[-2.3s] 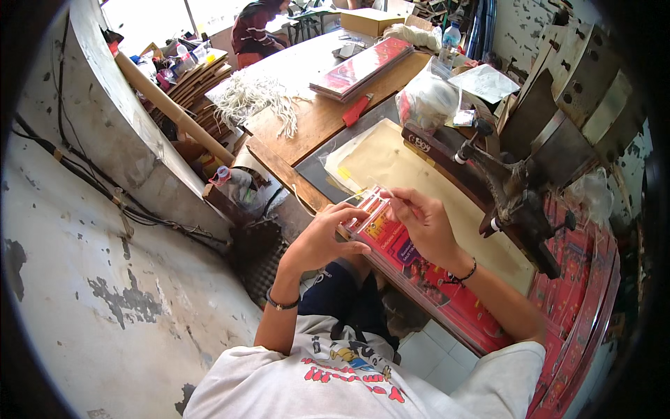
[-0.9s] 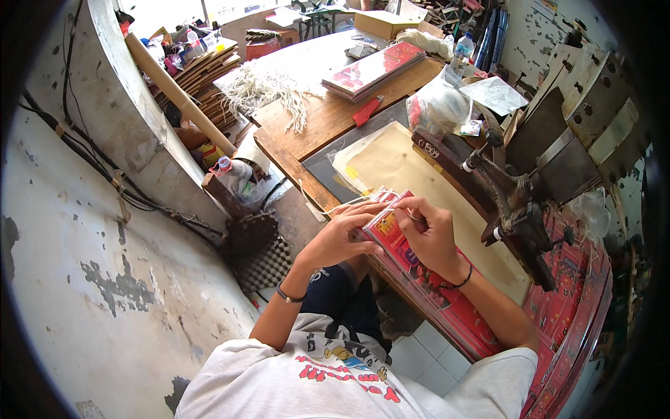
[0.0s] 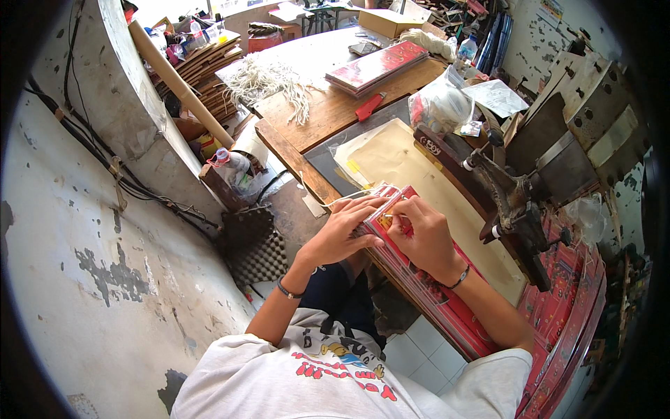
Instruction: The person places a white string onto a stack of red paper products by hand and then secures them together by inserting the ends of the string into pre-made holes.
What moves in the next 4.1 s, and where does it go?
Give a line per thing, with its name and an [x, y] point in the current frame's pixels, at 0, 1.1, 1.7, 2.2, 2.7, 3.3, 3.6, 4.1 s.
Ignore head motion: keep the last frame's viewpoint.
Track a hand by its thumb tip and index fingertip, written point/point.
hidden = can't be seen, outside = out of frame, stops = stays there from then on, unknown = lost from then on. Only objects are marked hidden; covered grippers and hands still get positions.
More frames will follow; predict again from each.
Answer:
white string: [361, 194] [378, 186] [388, 192] stops
left hand: [383, 246]/[387, 207] [383, 240]/[390, 204] [375, 225]/[387, 208] stops

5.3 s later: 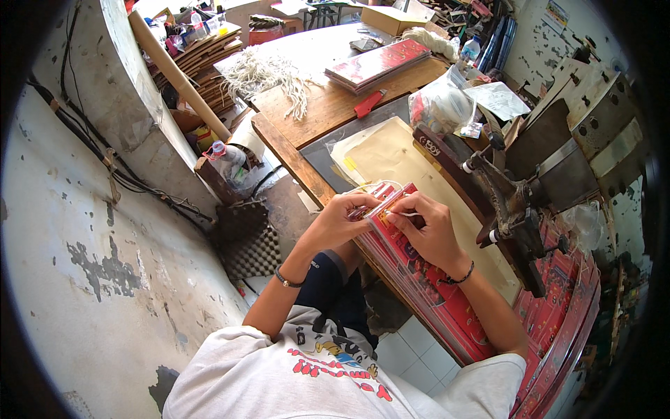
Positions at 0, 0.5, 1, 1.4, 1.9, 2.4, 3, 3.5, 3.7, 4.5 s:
white string: [392, 205] [397, 211] [396, 208] [390, 208] [386, 207] [386, 214] [388, 215] [376, 211] stops

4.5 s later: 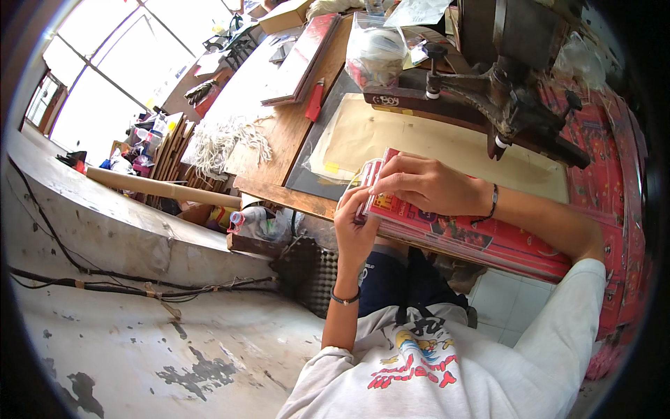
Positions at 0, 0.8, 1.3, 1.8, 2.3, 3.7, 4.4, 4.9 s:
white string: [375, 192] [381, 194] [384, 194] [389, 189] [379, 192] [390, 190] stops
right hand: [391, 194]/[374, 191] [392, 202]/[384, 188] [393, 201]/[390, 190] [391, 199]/[384, 184] [390, 202]/[386, 192] [386, 204]/[383, 187] [390, 198]/[386, 186] [397, 193]/[393, 185]

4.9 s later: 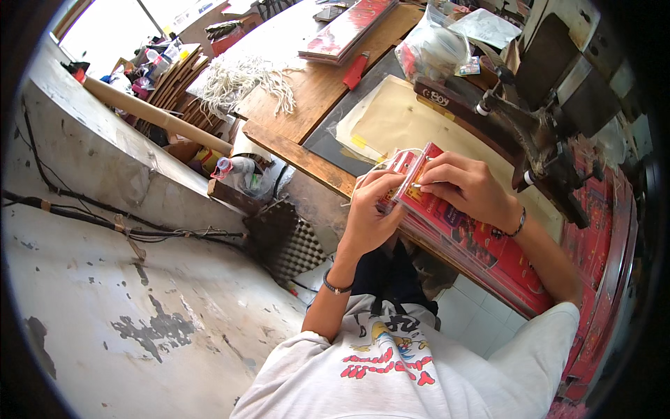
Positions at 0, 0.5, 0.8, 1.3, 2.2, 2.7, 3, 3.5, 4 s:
white string: [416, 184] [422, 184] [418, 181] [420, 169] [422, 170] [423, 171] [422, 174] stops
left hand: [403, 204]/[404, 177] [396, 201]/[406, 178] [396, 203]/[405, 179] [416, 218]/[409, 173] stops
right hand: [428, 189]/[427, 181] [423, 191]/[425, 177] [425, 191]/[423, 180] [431, 178]/[428, 168] [437, 173]/[431, 160] [447, 186]/[430, 169] [447, 190]/[429, 173] [444, 191]/[427, 178] [440, 188]/[426, 174]

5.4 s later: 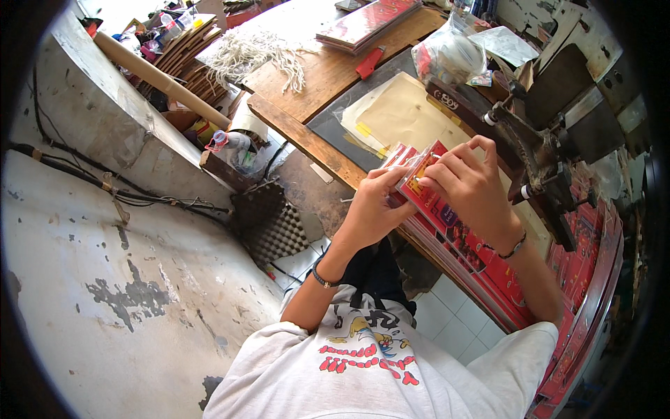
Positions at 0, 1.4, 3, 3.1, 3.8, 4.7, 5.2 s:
white string: [422, 174] [435, 167] [408, 172] [413, 170] [395, 172] [393, 180] [393, 178]
left hand: [415, 206]/[414, 170] [410, 197]/[412, 172] outside outside [364, 203]/[374, 177] [380, 207]/[373, 195] [373, 193]/[371, 189]
right hand: [425, 183]/[432, 173] [470, 135]/[459, 121] [430, 166]/[428, 151] [431, 169]/[429, 152] [428, 168]/[426, 154] stops

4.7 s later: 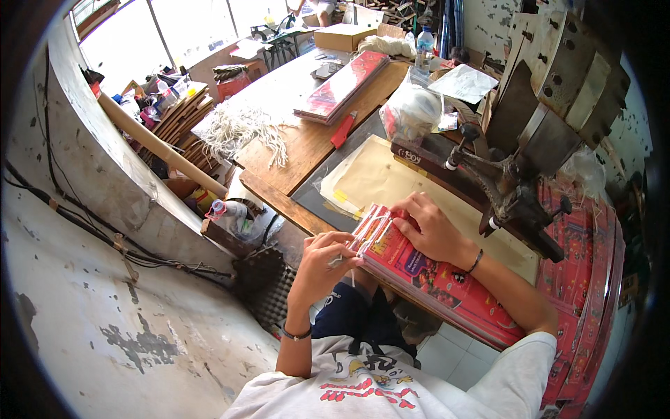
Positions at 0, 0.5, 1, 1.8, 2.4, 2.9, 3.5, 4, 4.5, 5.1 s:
white string: [368, 237] [368, 235] [366, 236] [351, 261] [375, 232] [367, 238] [385, 225] [386, 219] [356, 237] [358, 242]
left hand: [360, 262]/[353, 253] [353, 250]/[350, 247] [351, 247]/[352, 238] [350, 233]/[353, 226] [366, 232]/[374, 226] [352, 241]/[358, 235] [329, 262]/[334, 261] [322, 220]/[333, 223] [269, 214]/[281, 221] [312, 230]/[314, 249]
right hand: [400, 221]/[396, 211] [398, 223]/[396, 212] [398, 222]/[397, 212] [391, 236]/[379, 215] [376, 243]/[373, 224] [387, 231]/[383, 224] [423, 193]/[413, 178] [411, 205]/[403, 191] [408, 211]/[399, 200] [384, 252]/[376, 244]

